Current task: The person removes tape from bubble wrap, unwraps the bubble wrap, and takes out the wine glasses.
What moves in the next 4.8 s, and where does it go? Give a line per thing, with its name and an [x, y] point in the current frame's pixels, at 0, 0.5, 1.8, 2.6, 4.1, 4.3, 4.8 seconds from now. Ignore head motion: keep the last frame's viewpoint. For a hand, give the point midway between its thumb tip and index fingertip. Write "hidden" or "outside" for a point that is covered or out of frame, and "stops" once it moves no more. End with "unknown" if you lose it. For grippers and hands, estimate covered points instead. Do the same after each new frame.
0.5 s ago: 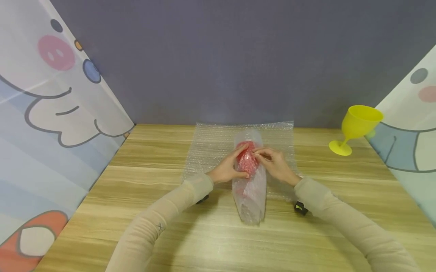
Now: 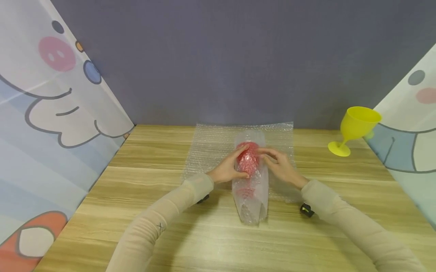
red plastic wine glass: [248, 165] [248, 166] [249, 165] [249, 165] [237, 166] [234, 166] [230, 165]
left hand: [250, 162] [249, 162] [250, 162] [251, 161] [234, 158] [228, 159] [221, 160]
right hand: [261, 155] [274, 157] [274, 153] [275, 177] [274, 180] stops

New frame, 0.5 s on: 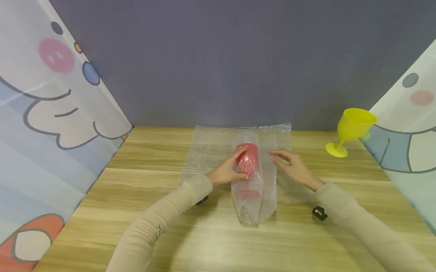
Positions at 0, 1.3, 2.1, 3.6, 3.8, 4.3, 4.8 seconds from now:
red plastic wine glass: [247, 167] [248, 166] [249, 166] [237, 167] [233, 166] [229, 166] [224, 167]
left hand: [249, 163] [250, 163] [250, 162] [233, 159] [227, 160] [221, 161] [245, 193]
right hand: [273, 158] [273, 154] [274, 178] stops

